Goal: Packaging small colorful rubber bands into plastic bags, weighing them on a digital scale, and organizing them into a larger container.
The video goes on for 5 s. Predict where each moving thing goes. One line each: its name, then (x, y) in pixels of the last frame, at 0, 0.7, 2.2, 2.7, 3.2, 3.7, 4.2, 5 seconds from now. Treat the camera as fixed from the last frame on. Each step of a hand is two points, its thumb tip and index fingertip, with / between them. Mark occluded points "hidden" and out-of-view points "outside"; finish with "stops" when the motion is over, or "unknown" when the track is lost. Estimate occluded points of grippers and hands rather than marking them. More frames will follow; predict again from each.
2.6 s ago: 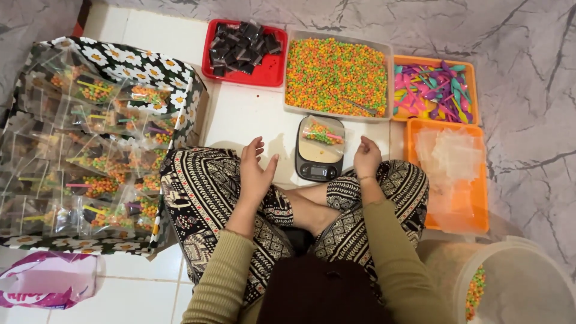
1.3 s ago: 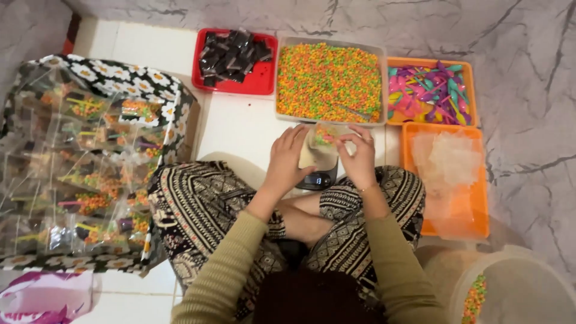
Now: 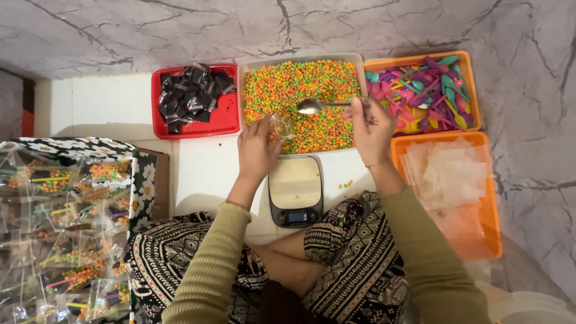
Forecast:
clear bag of colorful pieces with pink spoon: (278, 129) (284, 136) (286, 200) (286, 208) (286, 208) (282, 206) (194, 245) (97, 162)
metal spoon: (324, 105) (313, 125) (322, 137) stops
left hand: (281, 146)/(270, 116) (292, 149)/(278, 120) (241, 257)/(214, 234) (231, 250)/(215, 235) (232, 248)/(220, 234) (254, 249)/(237, 228) (268, 216)/(256, 177) (208, 178)/(192, 158)
right hand: (355, 101)/(349, 104) (335, 112)/(329, 120) (312, 180)/(313, 176) (347, 182)/(349, 172) (344, 182)/(342, 174) (313, 179)/(323, 173) (248, 209)/(253, 203) (205, 78)/(206, 63)

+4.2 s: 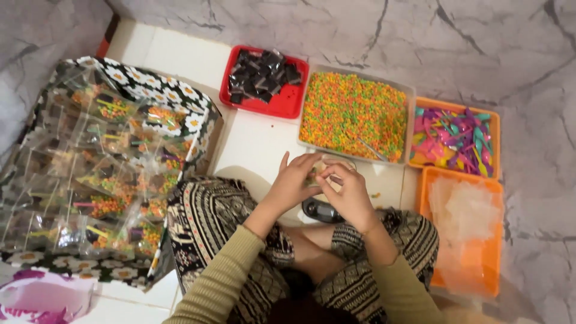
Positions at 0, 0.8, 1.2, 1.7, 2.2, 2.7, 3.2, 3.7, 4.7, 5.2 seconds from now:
clear bag of colorful pieces with pink spoon: (320, 172) (247, 85) (245, 86) (308, 185) outside outside outside outside outside outside
small black sachet: hidden (280, 60) (280, 58) (311, 175) (353, 262) (374, 308) (352, 312) hidden hidden hidden
left hand: (324, 193)/(323, 156) (287, 142)/(272, 122) (287, 140)/(272, 121) (319, 189)/(303, 153) (353, 270)/(353, 235) (375, 306)/(380, 275) outside/(373, 299) outside/(349, 323) outside/(363, 319) outside
right hand: (317, 178)/(322, 174) (276, 67)/(282, 55) (280, 61)/(284, 62) (314, 176)/(310, 174) (333, 280)/(342, 264) outside/(379, 303) outside/(356, 323) outside outside outside

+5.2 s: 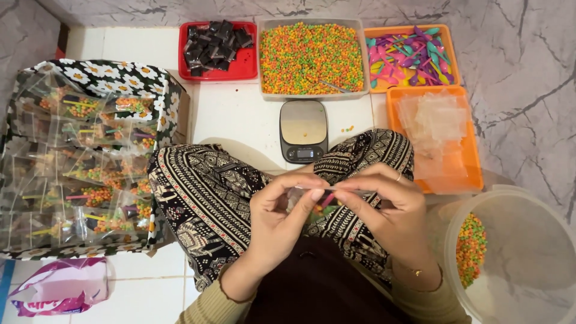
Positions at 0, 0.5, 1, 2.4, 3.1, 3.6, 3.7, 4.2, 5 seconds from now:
clear bag of colorful pieces with pink spoon: (322, 202) (326, 213) (326, 207) (313, 203) (19, 218) (53, 222) hidden hidden hidden
left hand: (325, 193)/(327, 183) (327, 199)/(331, 184) (330, 196)/(321, 160) (320, 193)/(327, 182) (10, 214)/(17, 217) (68, 219)/(50, 219) (49, 217)/(28, 215) (240, 126)/(234, 113) (309, 151)/(309, 142)
right hand: (340, 192)/(338, 183) (337, 199)/(341, 186) (341, 200)/(356, 184) (338, 185)/(338, 180) (353, 144)/(353, 140) (345, 141)/(342, 136) (353, 142)/(349, 137) (472, 159)/(468, 153) (432, 135)/(429, 138)

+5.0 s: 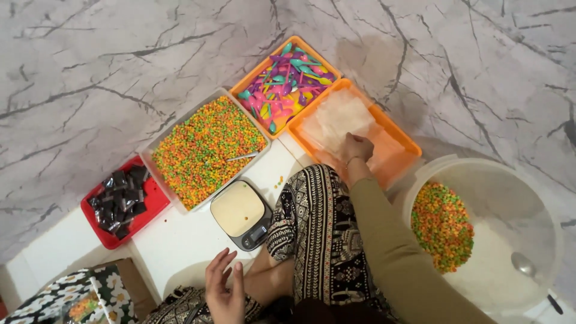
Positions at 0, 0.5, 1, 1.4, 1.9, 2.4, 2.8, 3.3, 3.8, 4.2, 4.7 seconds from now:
clear plastic zip bag: (337, 147) (307, 176) (276, 214) (240, 239) (238, 249) (256, 234) (260, 213) (270, 223) (262, 187) (246, 179) (239, 190)
small pink plastic spoon: hidden hidden hidden hidden hidden hidden hidden hidden hidden (285, 99) (251, 163)
left hand: (240, 267)/(236, 254) (250, 235)/(246, 217) (259, 250)/(260, 243) (273, 264)/(269, 257) (273, 278)/(270, 274) (261, 256)/(260, 264) (260, 252)/(256, 258) (285, 238)/(269, 203) (275, 198)/(254, 169) (263, 189)/(236, 168) (256, 194)/(225, 176)
right hand: (349, 135)/(349, 138) (324, 179)/(322, 174) (270, 244)/(267, 228) (269, 266)/(262, 252) (274, 276)/(265, 265) (270, 239)/(273, 237) (276, 232)/(277, 234) (278, 219)/(283, 216) (282, 102)/(280, 98) (287, 104)/(283, 104) (252, 161)/(257, 133)

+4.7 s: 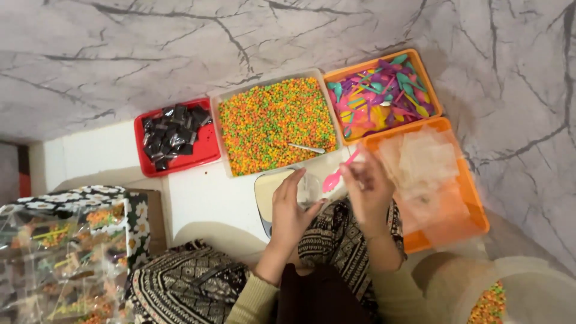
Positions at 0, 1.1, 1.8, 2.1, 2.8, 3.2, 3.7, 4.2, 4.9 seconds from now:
metal spoon: (303, 148) (303, 147) (291, 129) (275, 111) (277, 104) (285, 101) (287, 134) (272, 108) (286, 141)
clear plastic zip bag: (311, 188) (258, 193) (217, 148) (219, 147) (243, 129) (241, 132) (235, 138) (244, 127) (234, 130)
small pink plastic spoon: (340, 171) (257, 194) (216, 148) hidden hidden hidden hidden hidden hidden
left hand: (324, 200)/(304, 169) (277, 202)/(253, 175) (240, 151)/(210, 133) (242, 151)/(211, 131) (256, 139)/(239, 123) (254, 138)/(241, 126) (247, 150)/(228, 127) (261, 136)/(239, 115) (250, 137)/(226, 115)
right hand: (343, 169)/(361, 144) (317, 152)/(315, 147) (300, 118)/(298, 119) (280, 105)/(277, 108) (290, 81)/(286, 91) (293, 96)/(290, 96) (303, 119)/(300, 123) (280, 88)/(276, 97) (295, 131)/(291, 134)

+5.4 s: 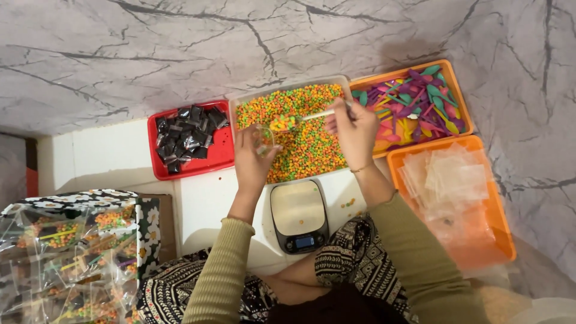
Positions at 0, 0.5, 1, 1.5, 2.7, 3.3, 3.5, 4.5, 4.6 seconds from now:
metal spoon: (309, 117) (320, 132) hidden hidden hidden (317, 186) (321, 156) (300, 147) (305, 143)
clear plastic zip bag: (264, 140) (266, 140) (272, 200) (270, 263) (286, 307) (274, 213) (261, 185) (253, 151) (250, 153)
left hand: (281, 149)/(258, 125) (278, 144)/(262, 133) (299, 204)/(262, 185) (294, 258)/(252, 245) outside/(268, 282) (287, 220)/(263, 196) (276, 191)/(253, 168) (265, 159)/(245, 139) (264, 160)/(243, 141)
right hand: (337, 100)/(328, 110) (341, 131)/(335, 132) (302, 214)/(294, 190) (279, 268)/(275, 262) (311, 308)/(283, 298) (319, 174)/(314, 165) (336, 156)/(333, 152) (310, 136)/(307, 145) (322, 131)/(315, 138)

